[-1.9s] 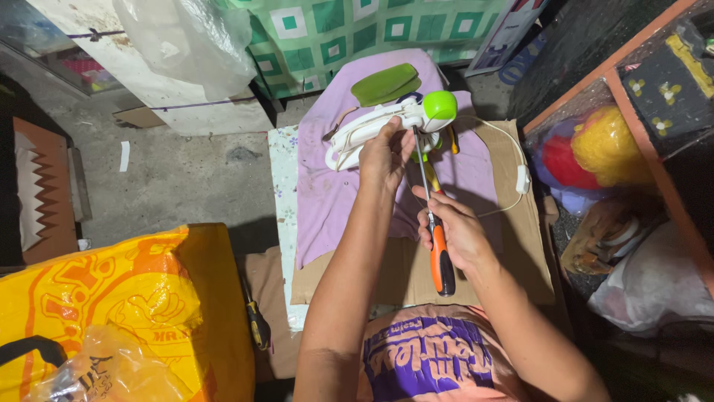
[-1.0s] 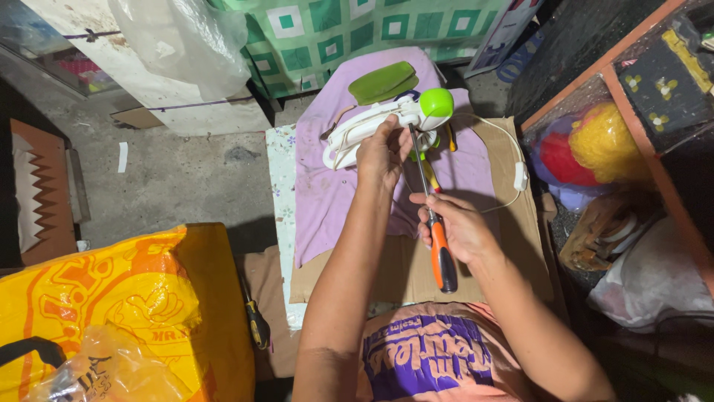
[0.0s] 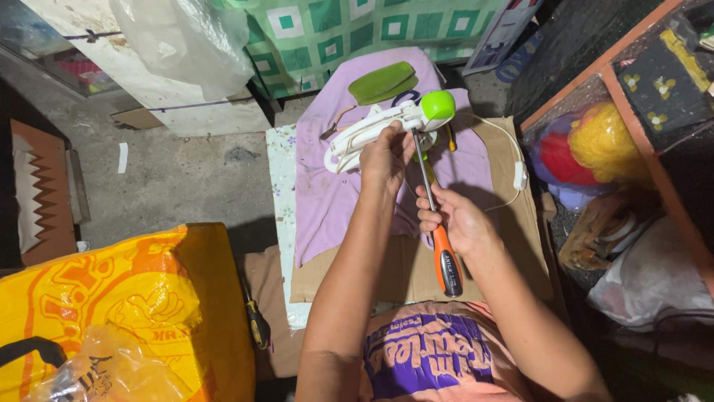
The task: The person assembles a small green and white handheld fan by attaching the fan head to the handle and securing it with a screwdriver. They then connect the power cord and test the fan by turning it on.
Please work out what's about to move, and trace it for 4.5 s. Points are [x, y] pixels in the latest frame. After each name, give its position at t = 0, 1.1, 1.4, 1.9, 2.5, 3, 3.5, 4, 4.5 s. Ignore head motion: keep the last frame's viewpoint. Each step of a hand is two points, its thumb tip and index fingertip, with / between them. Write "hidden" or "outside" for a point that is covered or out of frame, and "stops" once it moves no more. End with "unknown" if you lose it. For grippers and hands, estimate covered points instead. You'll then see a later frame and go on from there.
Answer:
green and white clip fan: [399, 122] [379, 122] [362, 118] [398, 141] [396, 143] [404, 151] [389, 150] [379, 147] [370, 153]
orange and black screwdriver: [438, 228] [435, 247] [443, 251] [429, 258] stops
left hand: [394, 126]/[398, 124] [353, 121]/[364, 119] [333, 123]/[346, 120] [365, 141]/[380, 141] [363, 148]/[379, 145] [342, 163]/[351, 167] [389, 149]/[372, 136] [373, 143]/[355, 131] [340, 141]/[332, 137]
right hand: [437, 190]/[422, 195] [418, 213]/[418, 218] [414, 236]/[415, 236] [377, 198]/[394, 154] [377, 188]/[379, 159] [391, 202]/[393, 170] [393, 199]/[389, 171] [392, 194]/[390, 169] [399, 189]/[396, 168]

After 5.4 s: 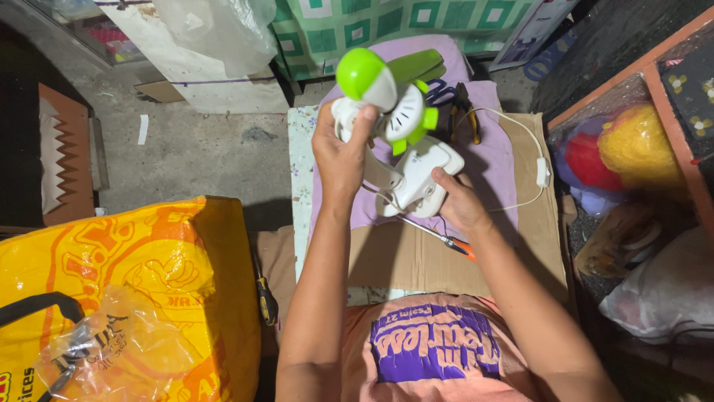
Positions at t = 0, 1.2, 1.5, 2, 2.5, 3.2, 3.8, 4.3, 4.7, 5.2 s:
green and white clip fan: [396, 134] [439, 142] [437, 141] [434, 139] [426, 140] [445, 141] [456, 153] [453, 157] [452, 164] [449, 167]
left hand: [370, 107]/[360, 103] [455, 148]/[440, 126] [461, 149]/[443, 124] [456, 145]/[436, 117] [443, 153]/[421, 122] [453, 152]/[434, 125] [460, 168]/[443, 133] [424, 177]/[424, 165] [425, 182]/[426, 167] [421, 188]/[422, 166]
right hand: [437, 170]/[428, 154] [465, 132]/[463, 59] [476, 123]/[448, 65] [474, 121]/[442, 60] [451, 138]/[446, 67] [469, 144]/[468, 72] [473, 173]/[452, 127] [475, 165]/[460, 133] [473, 175]/[457, 142] [472, 174]/[452, 143]

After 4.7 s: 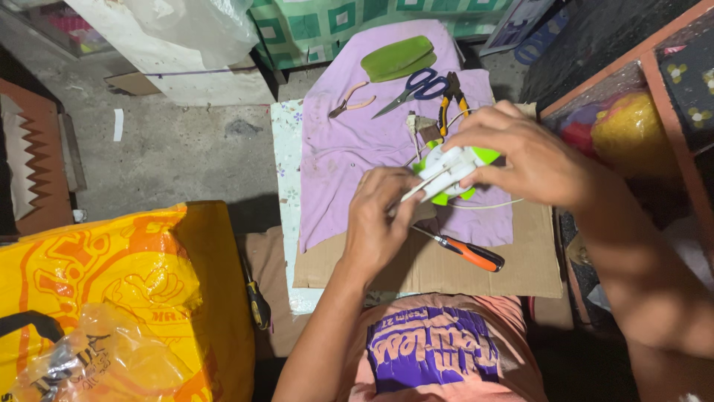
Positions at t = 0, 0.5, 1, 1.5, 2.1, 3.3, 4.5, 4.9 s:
green and white clip fan: [444, 174] [442, 179] [406, 149] [416, 144] [413, 144] [403, 147] [398, 151] [395, 157]
left hand: [416, 193]/[418, 179] [412, 201]/[413, 179] [410, 174]/[388, 139] [416, 179]/[404, 145] [404, 191]/[396, 149] [392, 204]/[398, 175] [373, 200]/[388, 164] [372, 184]/[373, 167]
right hand: [467, 184]/[449, 149] [466, 185]/[445, 152] [421, 157]/[438, 100] [421, 161]/[438, 134] [424, 156]/[438, 129] [416, 160]/[428, 132] [412, 160]/[421, 134] [404, 160]/[418, 133]

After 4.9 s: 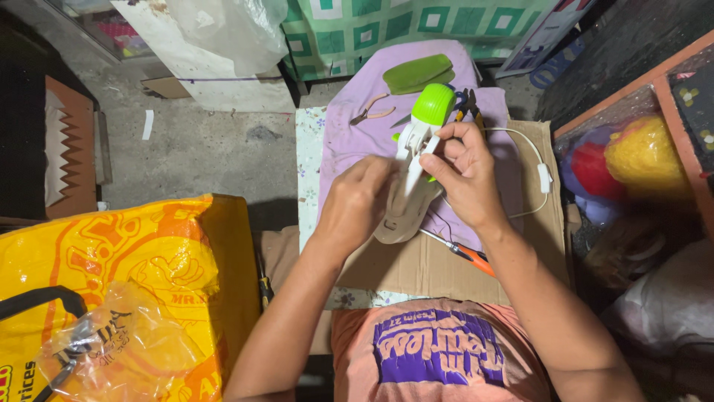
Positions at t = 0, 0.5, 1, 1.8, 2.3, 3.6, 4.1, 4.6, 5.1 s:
green and white clip fan: [416, 154] [414, 156] [411, 158] [412, 161] [417, 168] [416, 178] [409, 196] [413, 207] [408, 206]
left hand: [393, 178]/[396, 161] [392, 172]/[387, 158] [389, 171]/[388, 159] [423, 191]/[397, 148] [417, 198]/[402, 151] [414, 172]/[404, 134] [402, 173]/[399, 146] [409, 184]/[403, 159] [410, 189]/[405, 175]
right hand: [424, 159]/[438, 135] [420, 158]/[438, 135] [417, 158]/[435, 135] [421, 156]/[430, 136] [435, 158]/[437, 148] [436, 158]/[431, 110] [426, 149]/[418, 98] [415, 173]/[415, 109] [414, 176]/[404, 115]

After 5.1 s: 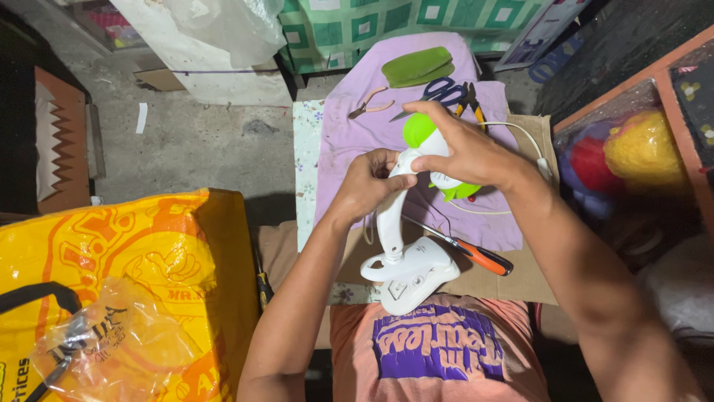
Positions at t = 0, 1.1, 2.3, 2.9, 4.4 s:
green and white clip fan: [411, 199] [352, 175] [369, 157] [370, 152] [383, 150]
orange and black screwdriver: [460, 245] [452, 238] [452, 201] [456, 221] [455, 222]
left hand: [412, 182]/[407, 168] [339, 141]/[338, 131] [373, 140]/[369, 122] [376, 137]/[371, 117] [392, 157]/[384, 128]
right hand: [417, 168]/[408, 107] [462, 248]/[463, 238] [458, 210]/[454, 187] [460, 217]/[441, 205] [440, 201]/[436, 187]

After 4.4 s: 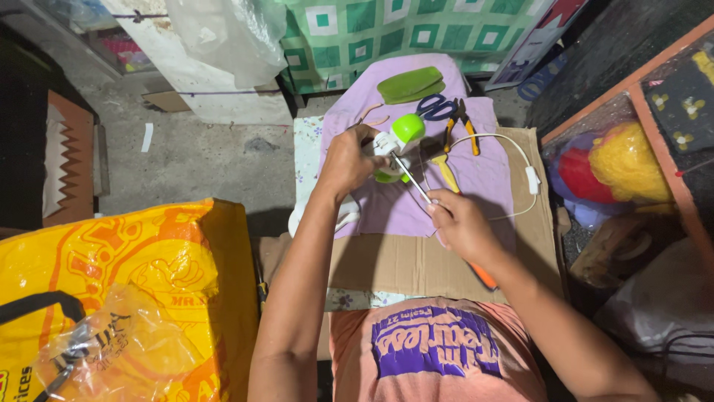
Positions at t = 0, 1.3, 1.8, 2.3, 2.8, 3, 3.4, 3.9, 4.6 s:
green and white clip fan: [377, 159] [383, 160] [384, 165] [382, 161] [381, 152] [378, 163] [375, 183] [381, 195] [381, 193]
orange and black screwdriver: [444, 221] [433, 193] [447, 234] [454, 244] [464, 235] [481, 209] stops
left hand: [385, 165]/[378, 138] [395, 165]/[383, 139] [392, 174]/[388, 144] [396, 171]/[393, 141] [389, 167]/[389, 137] [387, 187]/[397, 164] [392, 219]/[398, 198] [403, 222]/[396, 204] [389, 222]/[389, 201]
right hand: [433, 205]/[428, 193] [432, 201]/[430, 188] [422, 200]/[416, 191] [427, 197]/[413, 203] [411, 206]/[411, 200] [461, 148]/[421, 172] [429, 196]/[412, 185] [435, 210]/[417, 188] [435, 204]/[418, 209]

